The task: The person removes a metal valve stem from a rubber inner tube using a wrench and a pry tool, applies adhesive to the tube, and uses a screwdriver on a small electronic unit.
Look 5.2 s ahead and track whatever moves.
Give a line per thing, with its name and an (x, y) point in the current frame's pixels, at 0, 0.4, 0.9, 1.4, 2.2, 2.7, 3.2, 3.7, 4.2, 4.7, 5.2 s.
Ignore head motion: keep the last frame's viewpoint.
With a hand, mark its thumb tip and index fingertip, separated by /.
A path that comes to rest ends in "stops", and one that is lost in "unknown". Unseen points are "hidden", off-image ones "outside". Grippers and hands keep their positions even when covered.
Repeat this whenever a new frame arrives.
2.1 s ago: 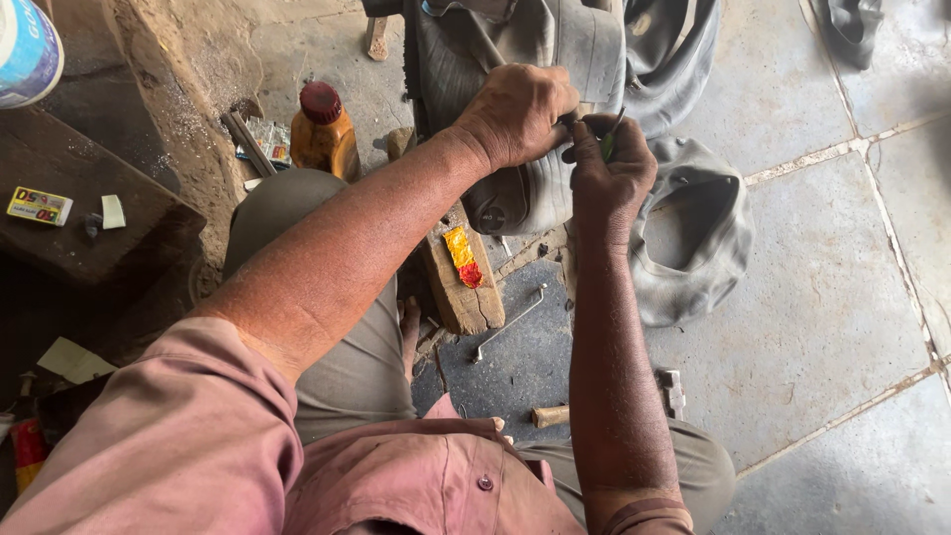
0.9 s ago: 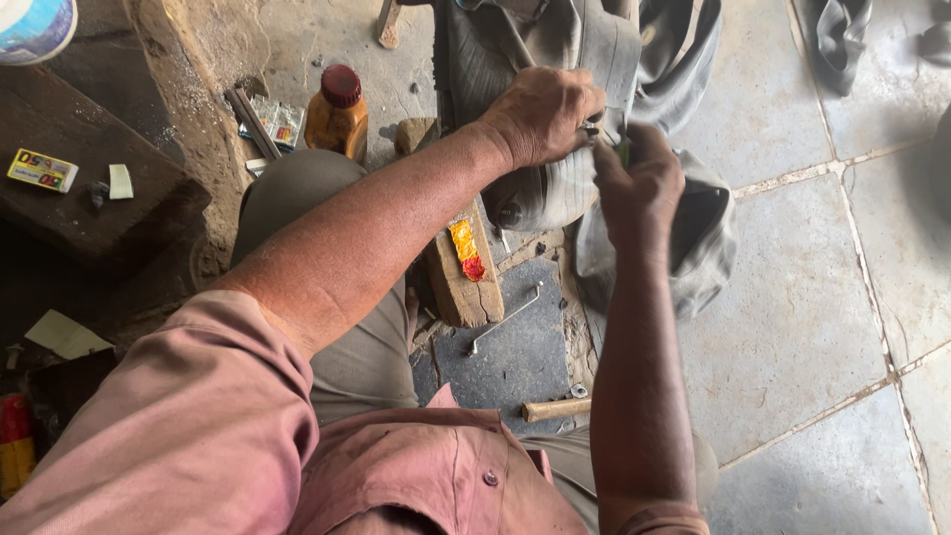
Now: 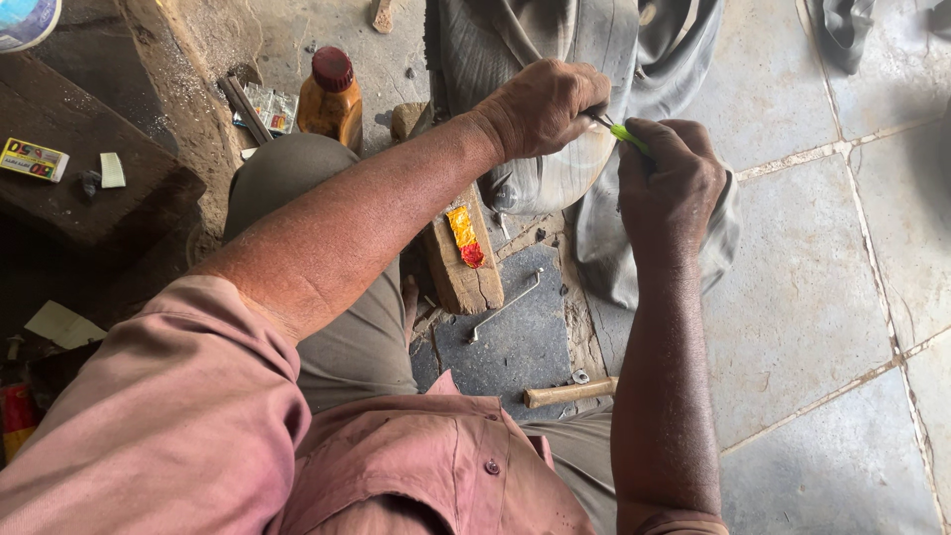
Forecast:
green-handled screwdriver: (624, 134) (611, 117) (608, 125) (621, 122) (618, 129) (628, 135) (611, 127) stops
large gray rubber inner tube: (535, 77) (534, 78) (535, 76) (542, 56) (539, 59) (541, 59) (539, 63) (538, 59) (538, 71) stops
left hand: (591, 118)/(593, 107) (597, 124)/(592, 112) (601, 122)/(597, 110) (599, 126)/(596, 111) (594, 124)/(597, 113) (590, 123)/(593, 112) (590, 122)/(594, 110) (595, 110)/(595, 107) (594, 102)/(576, 112) stops
right hand: (629, 145)/(634, 122) (609, 115)/(617, 116) (619, 127)/(641, 142) (622, 125)/(639, 125) (609, 134)/(643, 128) (607, 142)/(641, 146) (600, 131)/(630, 141) (612, 138)/(627, 132) (610, 137)/(628, 135) (613, 130)/(621, 157) (615, 124)/(629, 131)

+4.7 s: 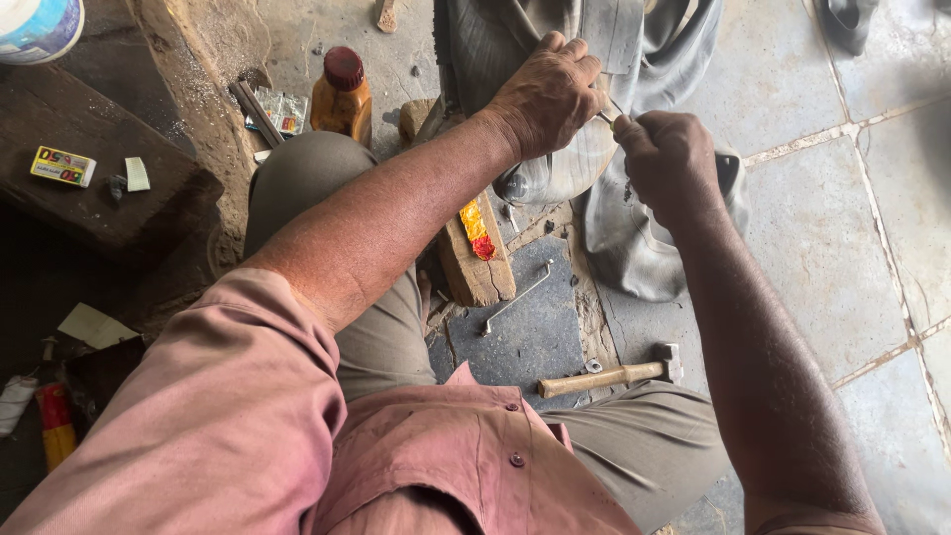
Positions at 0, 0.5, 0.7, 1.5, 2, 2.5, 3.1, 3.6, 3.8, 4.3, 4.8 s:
green-handled screwdriver: (614, 120) (616, 117) (619, 119) (629, 111) (627, 119) (635, 113) (640, 117) (640, 117) (637, 111) (614, 110) (628, 109)
left hand: (590, 100)/(576, 111) (589, 95)/(578, 109) (588, 95)/(578, 109) (596, 100)/(580, 108) (600, 101)/(579, 112) (597, 105)/(586, 103) (601, 107)/(594, 100) stops
right hand: (620, 123)/(628, 149) (621, 117)/(635, 123) (625, 113)/(646, 121) (632, 102)/(642, 117) (636, 110)/(650, 115) (637, 116)/(643, 113) (634, 113)/(652, 107) (636, 118)/(650, 102) (627, 114)/(640, 105) (626, 118)/(630, 117) (642, 115)/(653, 117)

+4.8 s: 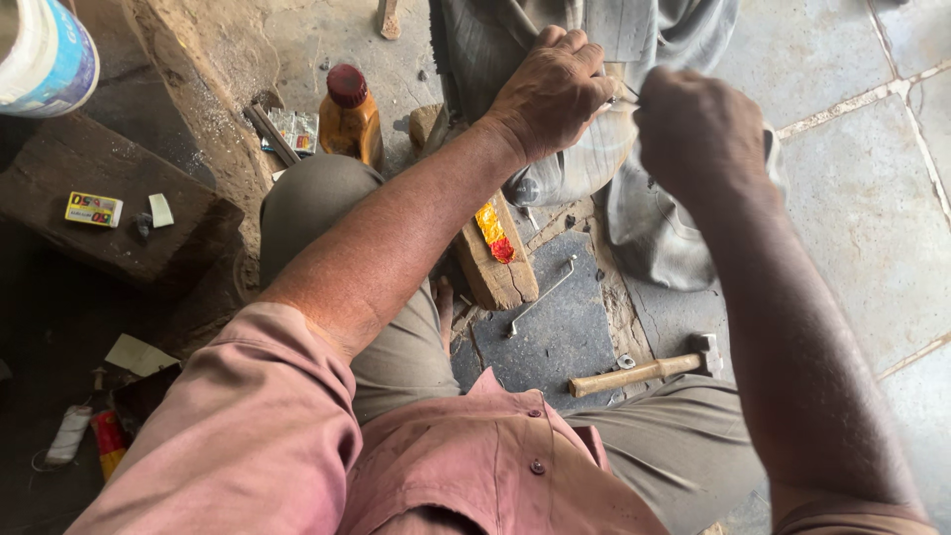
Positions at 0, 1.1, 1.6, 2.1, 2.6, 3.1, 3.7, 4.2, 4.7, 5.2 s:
green-handled screwdriver: (635, 103) hidden hidden (771, 352) (695, 265) (643, 205) (645, 209) (648, 228) stops
large gray rubber inner tube: (544, 68) (549, 84) (553, 116) (556, 144) (564, 115) (562, 115) (549, 123) (543, 123) stops
small metal valve core: hidden hidden hidden hidden hidden (619, 167) (631, 177) (640, 187) (648, 189) (650, 187)
right hand: (649, 108)/(662, 108) (705, 166)/(714, 156) (818, 398)/(823, 379) (779, 320)/(786, 300) (603, 185)/(599, 173) (634, 175)/(629, 164) (645, 185)/(646, 178) (660, 198)/(646, 181) (665, 200)/(655, 188) (667, 203)/(665, 194)

